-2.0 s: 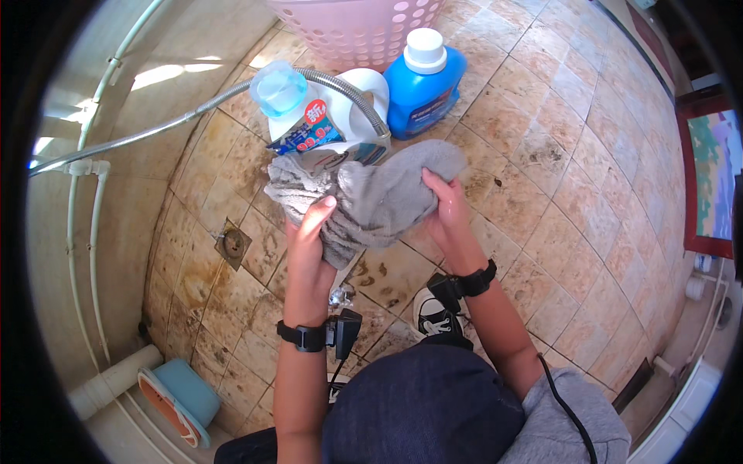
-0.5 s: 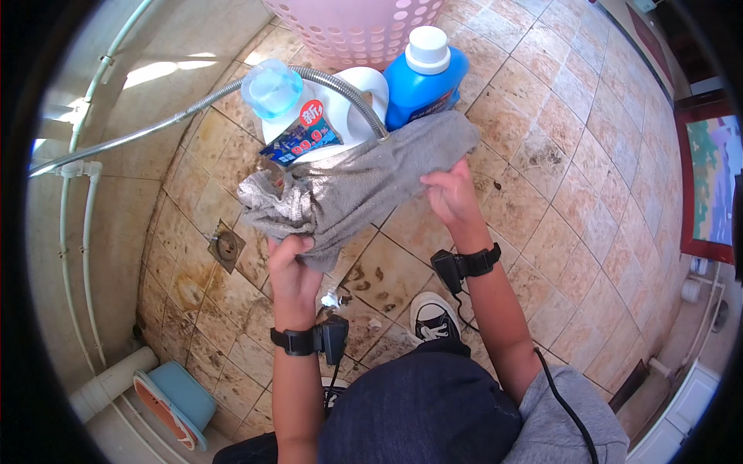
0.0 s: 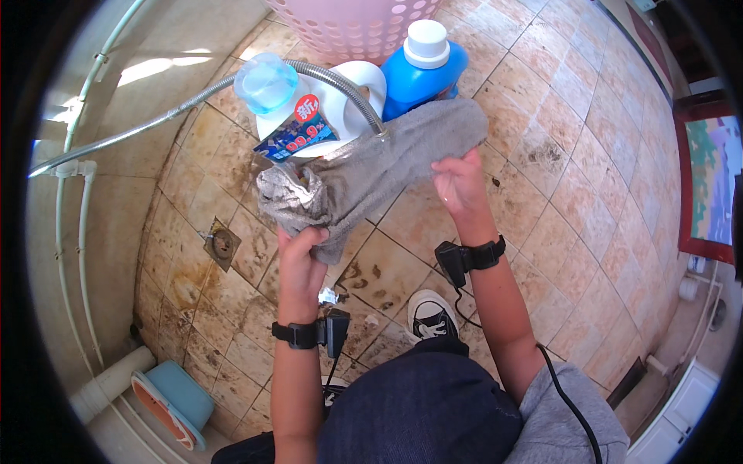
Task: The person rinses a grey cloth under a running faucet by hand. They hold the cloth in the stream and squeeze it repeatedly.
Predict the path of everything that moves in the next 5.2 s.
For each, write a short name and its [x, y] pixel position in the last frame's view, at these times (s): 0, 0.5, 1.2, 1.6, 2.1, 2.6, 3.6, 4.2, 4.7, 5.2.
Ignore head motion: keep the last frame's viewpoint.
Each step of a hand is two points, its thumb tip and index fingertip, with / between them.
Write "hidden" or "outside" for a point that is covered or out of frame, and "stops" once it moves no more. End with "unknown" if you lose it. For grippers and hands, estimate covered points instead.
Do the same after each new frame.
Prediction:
grey cloth with yellow stripes: [367, 174] [369, 173] [378, 199] [383, 190] [416, 179] [412, 179] [405, 165] [418, 176] [384, 170] [399, 162]
left hand: [323, 232]/[304, 183] [323, 228]/[304, 188] [305, 252]/[305, 204] [314, 238]/[321, 198] [338, 226]/[348, 184] [336, 212]/[346, 179] [339, 159]/[382, 141] [394, 170]/[374, 153] [320, 206]/[322, 187] [340, 167]/[355, 154]
right hand: [436, 161]/[448, 115] [439, 161]/[452, 112] [455, 193]/[465, 141] [471, 193]/[478, 136] [479, 181]/[484, 134] [478, 182]/[480, 136] [453, 144]/[445, 115] [430, 148]/[447, 124] [446, 102]/[462, 83] [444, 114]/[464, 90]

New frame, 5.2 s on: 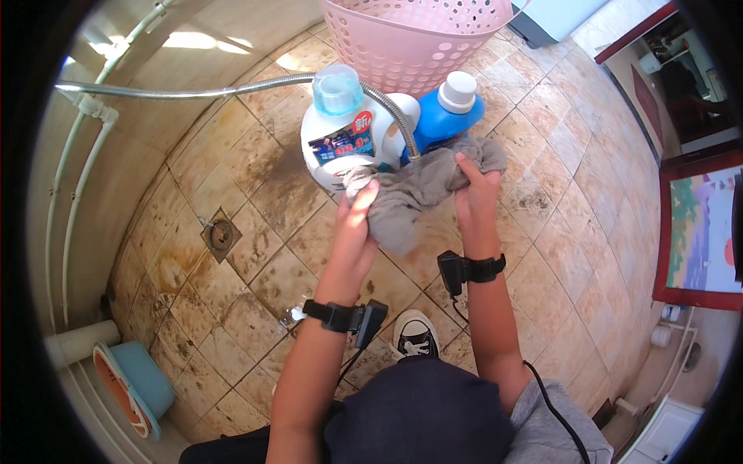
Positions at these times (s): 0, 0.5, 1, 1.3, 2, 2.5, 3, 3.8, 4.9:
grey cloth with yellow stripes: [418, 187] [428, 179] [423, 208] [422, 220] [397, 213] [387, 223] [428, 218] [463, 203] [440, 206]
left hand: [371, 179]/[383, 173] [404, 199]/[403, 169] [418, 211]/[407, 172] [406, 221]/[405, 196] [328, 188]/[341, 174] [296, 180]/[338, 173] [364, 182]/[395, 172] [409, 157]/[439, 157] [399, 186]/[403, 175]
right hand: [462, 153]/[480, 136] [421, 188]/[437, 155] [433, 201]/[429, 180] [466, 194]/[427, 184] [453, 194]/[427, 186] [454, 197]/[424, 195] [483, 194]/[452, 189] [497, 212]/[487, 184] [476, 225]/[470, 194]

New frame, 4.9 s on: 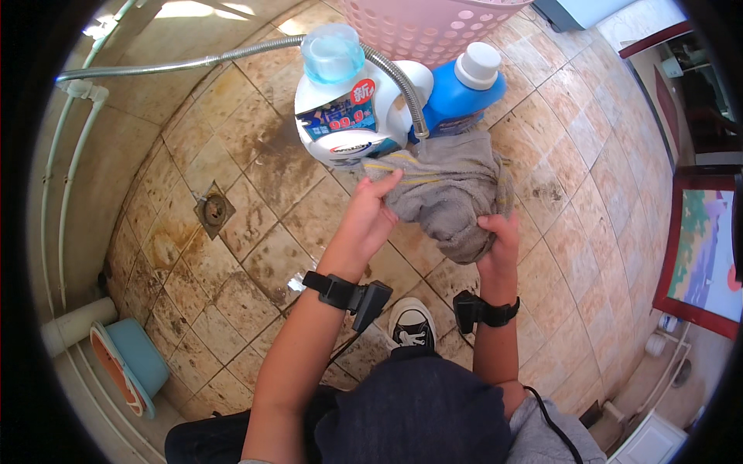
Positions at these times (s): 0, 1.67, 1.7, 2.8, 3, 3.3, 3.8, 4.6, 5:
grey cloth with yellow stripes: [447, 191] [446, 191] [444, 191] [416, 183] [441, 188] [484, 187] [502, 193] [474, 188] [463, 188]
left hand: [401, 167]/[407, 154] [400, 166]/[423, 158] [397, 166]/[419, 157] [386, 150]/[390, 158] [387, 150]/[395, 171] [423, 142]/[427, 161] [438, 142]/[437, 150] [428, 166]/[425, 169] [416, 168]/[406, 161]
right hand: [486, 216]/[481, 180] [482, 202]/[473, 176] [479, 197]/[469, 173] [437, 169]/[442, 152] [470, 172]/[473, 155] [516, 178]/[517, 161] [543, 186]/[542, 169] [508, 178]/[509, 158] [495, 186]/[496, 162]

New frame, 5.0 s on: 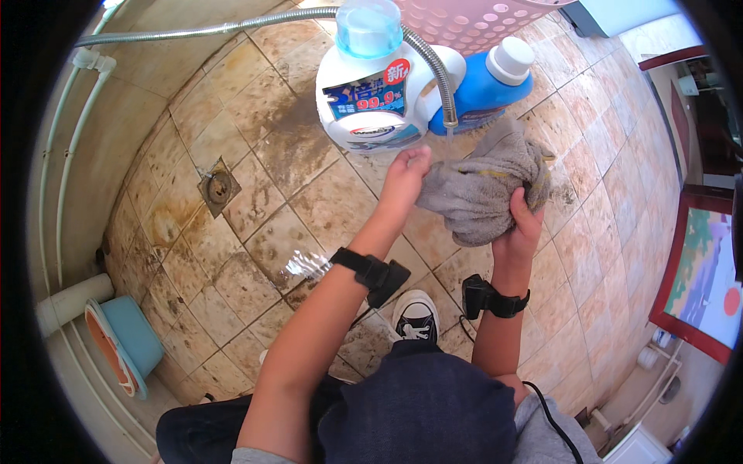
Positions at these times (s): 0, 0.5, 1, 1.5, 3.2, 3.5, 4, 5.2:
grey cloth with yellow stripes: [484, 182] [488, 185] [499, 187] [502, 194] [492, 182] [511, 185] [464, 155] [430, 159]
left hand: [437, 157]/[426, 149] [410, 174]/[402, 155] [434, 174]/[416, 147] [425, 177]/[429, 156] [438, 154]/[431, 139] [424, 146]/[426, 143] [437, 140]/[441, 142] [439, 159]/[422, 159]
right hand: [518, 184]/[520, 160] [527, 184]/[531, 164] [532, 191]/[541, 170] [544, 204]/[549, 177] [520, 183]/[526, 157] [532, 187]/[545, 162] [474, 153]/[487, 132] [445, 152]/[444, 144]

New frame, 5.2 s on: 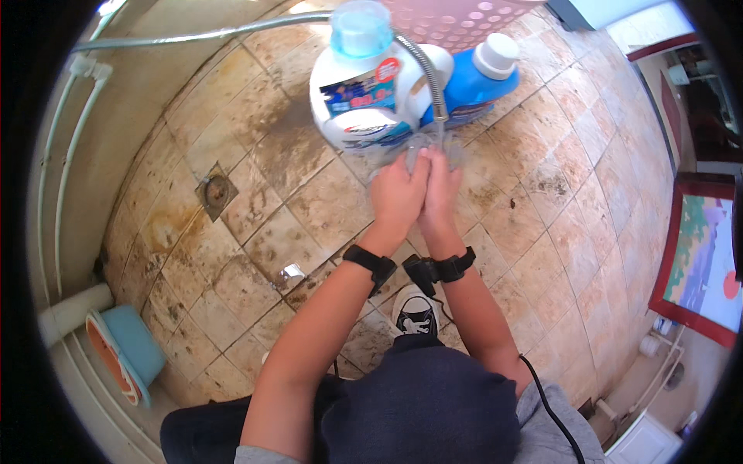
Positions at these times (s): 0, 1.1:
right hand: [435, 145]/[434, 139] [446, 143]/[451, 127]

